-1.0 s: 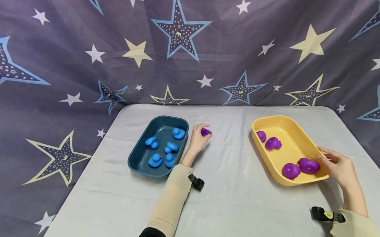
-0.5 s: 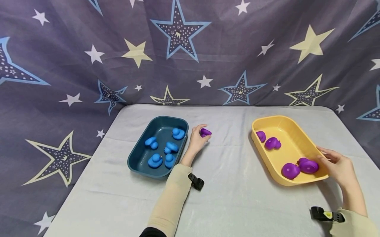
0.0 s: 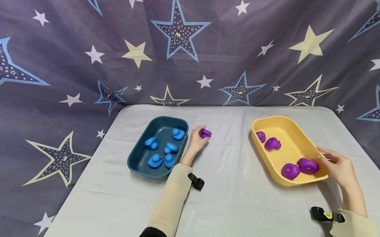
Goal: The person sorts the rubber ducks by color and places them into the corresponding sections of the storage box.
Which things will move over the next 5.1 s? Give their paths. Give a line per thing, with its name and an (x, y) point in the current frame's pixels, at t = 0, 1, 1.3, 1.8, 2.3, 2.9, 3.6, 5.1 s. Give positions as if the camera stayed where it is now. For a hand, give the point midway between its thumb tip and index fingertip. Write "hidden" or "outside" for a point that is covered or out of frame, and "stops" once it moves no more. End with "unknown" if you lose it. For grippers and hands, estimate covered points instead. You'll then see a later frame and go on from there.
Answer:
purple rubber duck: (206, 134) (209, 136) (211, 135) (216, 134) (223, 135) (235, 136) (250, 138) (279, 151)
left hand: (204, 132) (206, 135) (208, 135) (214, 135) (221, 135) (232, 136) (247, 139) (275, 152)

